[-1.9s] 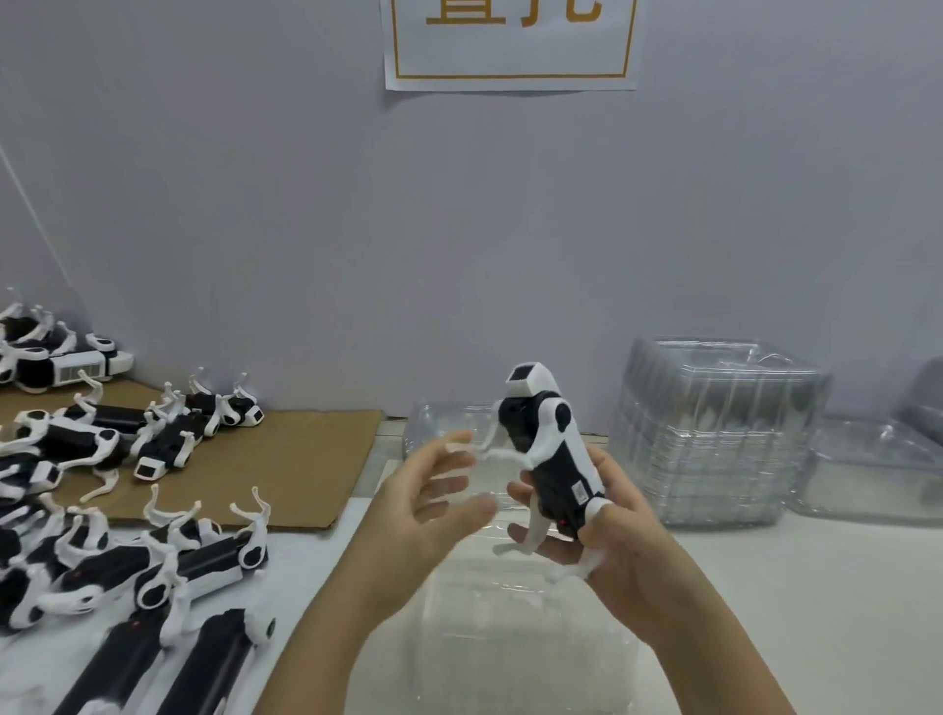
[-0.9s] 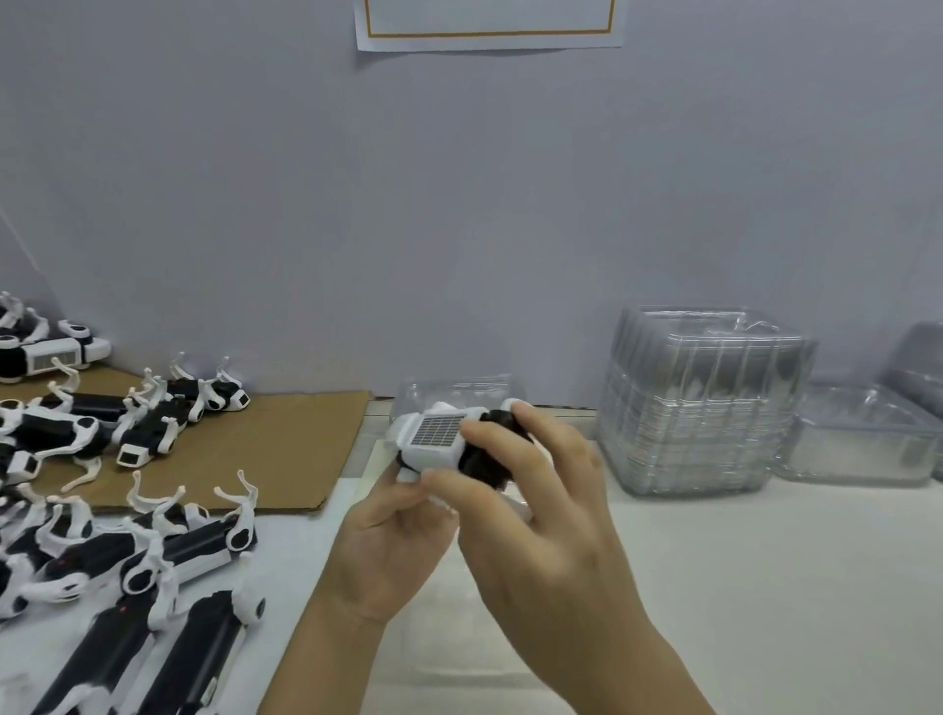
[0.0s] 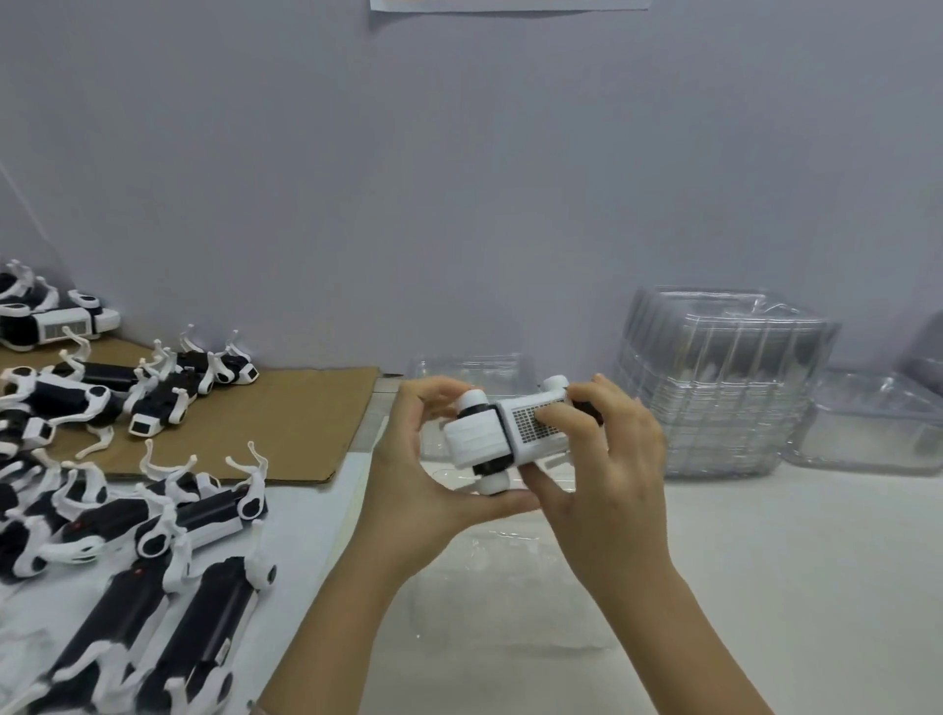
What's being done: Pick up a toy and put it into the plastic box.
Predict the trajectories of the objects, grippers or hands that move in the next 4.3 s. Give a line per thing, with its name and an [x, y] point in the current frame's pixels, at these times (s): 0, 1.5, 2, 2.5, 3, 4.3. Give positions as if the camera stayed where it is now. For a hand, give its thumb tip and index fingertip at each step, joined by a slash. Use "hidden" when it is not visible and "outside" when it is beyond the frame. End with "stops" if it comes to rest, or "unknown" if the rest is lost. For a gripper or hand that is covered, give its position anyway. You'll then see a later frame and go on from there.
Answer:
black and white toy robot dog: [513, 431] [512, 525] [515, 525] [506, 457] [525, 424] [498, 442]
clear plastic box: [508, 575] [508, 560] [516, 550] [508, 476] [503, 438] [496, 439]
left hand: [546, 506]/[474, 400] [480, 600]/[456, 451] [477, 492]/[468, 502] [483, 455]/[432, 384] [306, 366]/[342, 310] [452, 466]/[457, 433]
right hand: [523, 445]/[549, 407] [508, 527]/[483, 485] [552, 500]/[554, 489] [544, 461]/[573, 394] [560, 445]/[524, 426] [480, 456]/[528, 368]

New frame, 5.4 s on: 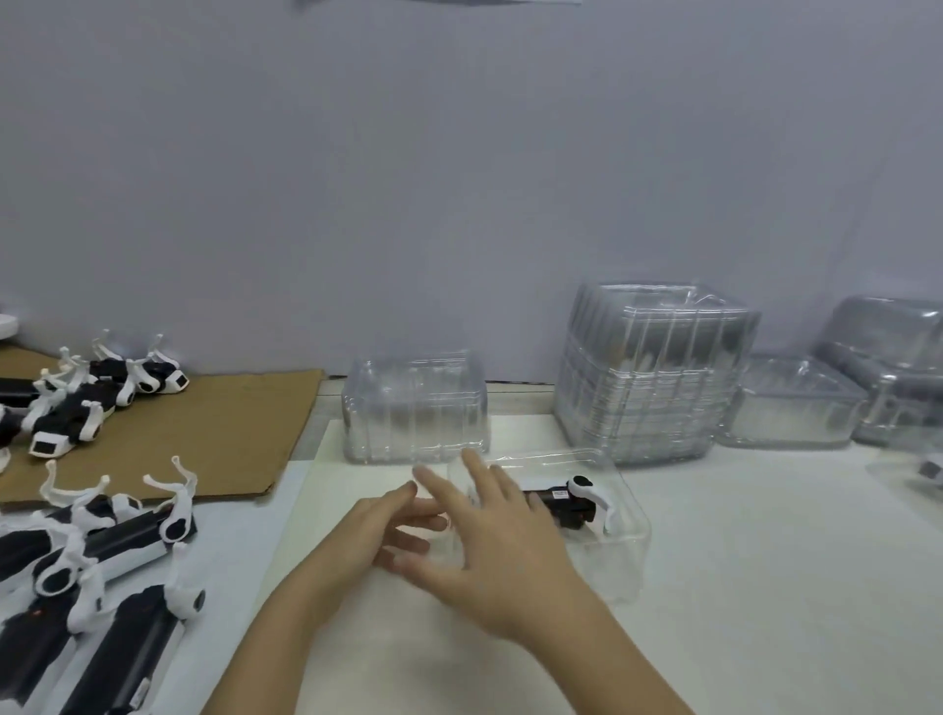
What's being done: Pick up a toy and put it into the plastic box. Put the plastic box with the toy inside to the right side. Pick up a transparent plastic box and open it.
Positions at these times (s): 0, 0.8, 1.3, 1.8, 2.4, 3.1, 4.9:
black and white toy robot dog: [553, 506] outside hidden hidden hidden hidden hidden
clear plastic box: [557, 528] outside hidden hidden hidden hidden hidden
stack of clear plastic boxes: [415, 408] [415, 408] [415, 408] [431, 419] [445, 447] [452, 444] [435, 427]
clear plastic box: hidden hidden hidden hidden [451, 456] [460, 449] [432, 503]
right hand: [401, 550]/[417, 456] [929, 560]/[934, 500] [493, 468]/[474, 429] [395, 530]/[404, 419] [441, 469]/[474, 374] [485, 436]/[508, 370] unknown

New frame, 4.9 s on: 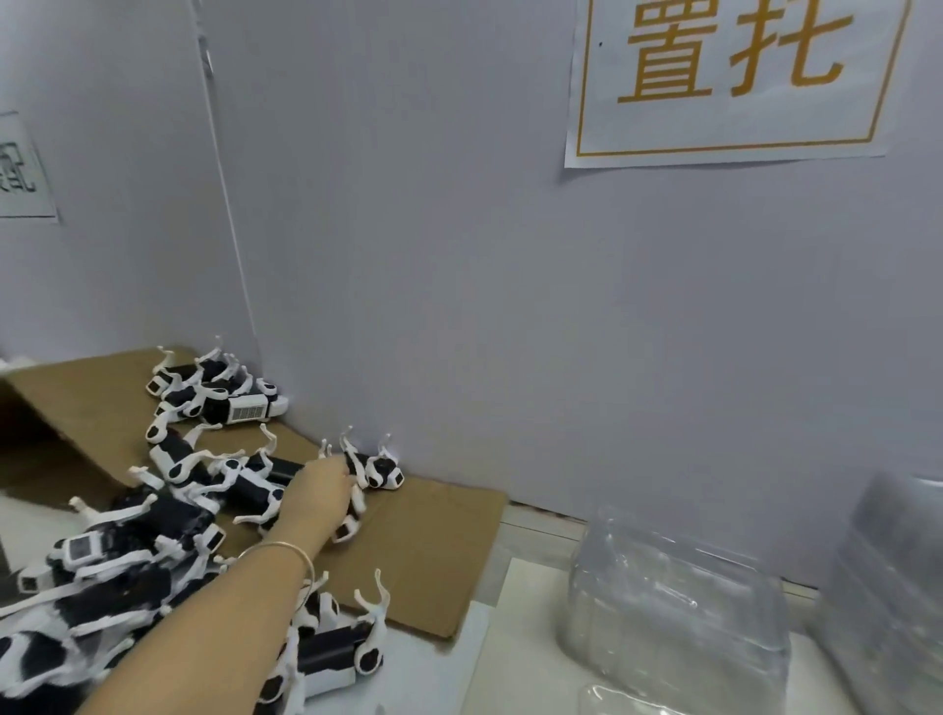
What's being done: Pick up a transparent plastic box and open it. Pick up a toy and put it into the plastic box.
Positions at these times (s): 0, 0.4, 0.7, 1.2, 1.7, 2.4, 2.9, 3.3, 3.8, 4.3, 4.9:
clear plastic box: [634, 702] [634, 702] [634, 702] outside outside outside outside outside outside outside outside
black and white toy robot dog: hidden hidden [775, 645] outside outside outside outside outside outside outside outside

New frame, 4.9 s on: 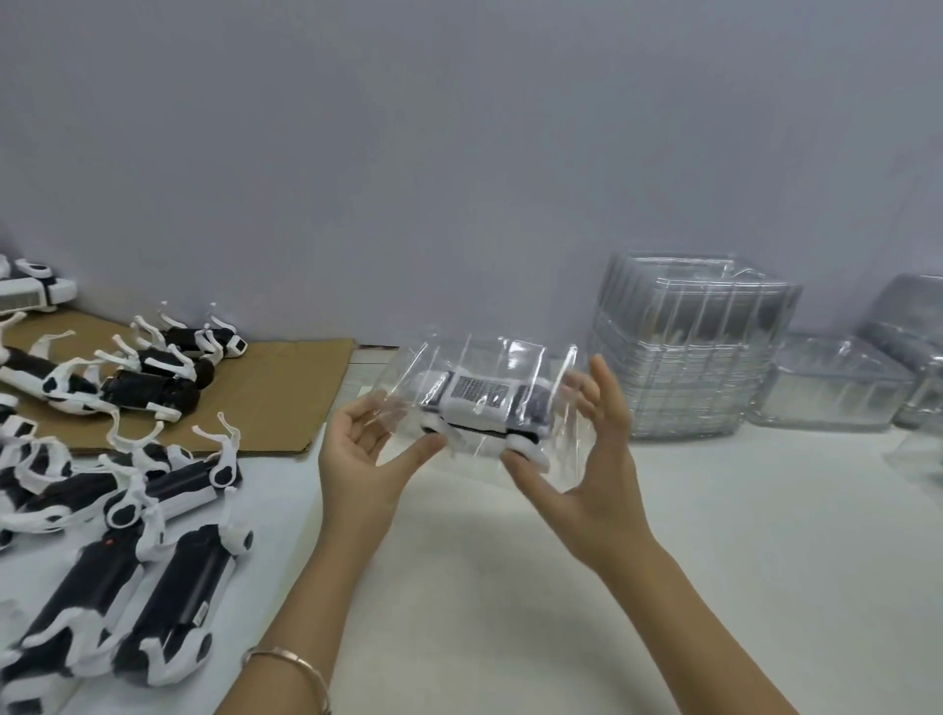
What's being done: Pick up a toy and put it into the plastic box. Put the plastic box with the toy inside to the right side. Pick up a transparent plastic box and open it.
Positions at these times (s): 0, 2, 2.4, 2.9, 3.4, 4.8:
stack of clear plastic boxes: [470, 395] [470, 395] [470, 395] [471, 392] [468, 390] [425, 402]
clear plastic box: [483, 405] outside [909, 441] hidden hidden hidden
black and white toy robot dog: [483, 405] outside [925, 420] hidden hidden hidden
clear plastic box: hidden hidden hidden hidden [478, 399] [593, 331]
left hand: [441, 446]/[389, 394] [482, 469]/[494, 473] [436, 466]/[449, 480] [423, 456]/[413, 440] [455, 407]/[463, 398] [400, 424]/[414, 429]
right hand: [505, 452]/[586, 349] [925, 483]/[908, 420] [739, 422]/[745, 389] [478, 469]/[468, 391] [458, 448]/[525, 359] [593, 365]/[652, 316]

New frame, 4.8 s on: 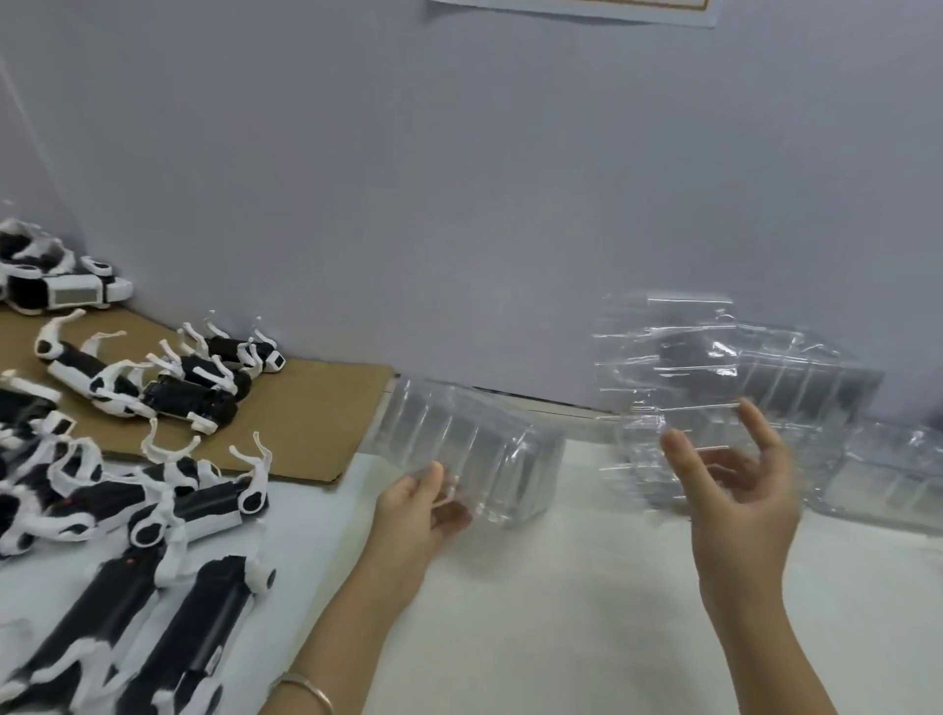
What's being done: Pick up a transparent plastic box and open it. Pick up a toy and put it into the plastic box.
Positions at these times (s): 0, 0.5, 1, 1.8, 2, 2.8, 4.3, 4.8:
stack of clear plastic boxes: [471, 450] [498, 450] stops
clear plastic box: [670, 401] [598, 496] [533, 582] [533, 582] [533, 582] [532, 579] [525, 606] [529, 610]
black and white toy robot dog: [187, 401] [187, 401] [305, 429] [619, 504] [702, 465] [615, 473] [517, 562] [521, 556]

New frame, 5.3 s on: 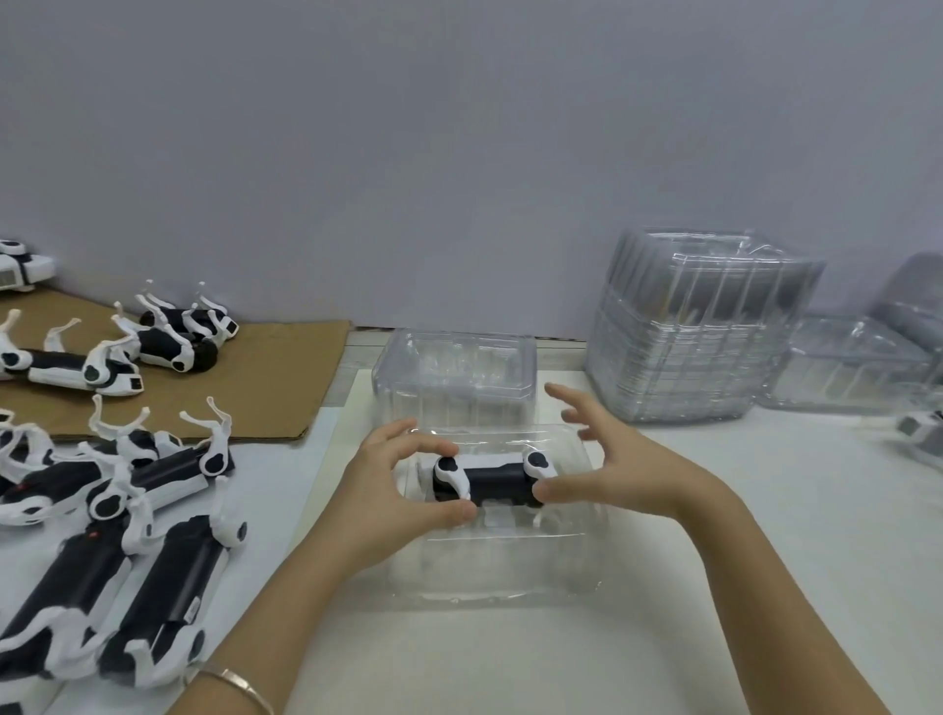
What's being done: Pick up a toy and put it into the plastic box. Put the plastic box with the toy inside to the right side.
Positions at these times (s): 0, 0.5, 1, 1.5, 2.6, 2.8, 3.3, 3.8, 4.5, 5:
clear plastic box: [498, 516] [501, 517] [496, 497] [514, 437] [496, 436] [495, 425] [515, 418] [522, 410] [658, 533] hidden
black and white toy robot dog: [491, 482] [491, 483] [487, 469] [510, 423] [488, 415] [494, 405] [508, 407] [515, 405] [628, 513] hidden
left hand: [481, 513]/[466, 452] [482, 519]/[467, 453] [449, 441]/[401, 390] [482, 403]/[446, 337] [499, 429]/[484, 403] [485, 445]/[476, 408] [454, 420]/[418, 357] [449, 426]/[415, 369] [466, 475]/[478, 459] unknown
right hand: [526, 494]/[532, 384] [524, 486]/[540, 404] [533, 435]/[532, 414] [549, 432]/[574, 356] [524, 424]/[467, 448] [550, 410]/[528, 399] [532, 431]/[577, 323] [514, 437]/[543, 316] [462, 620]/[452, 511] unknown

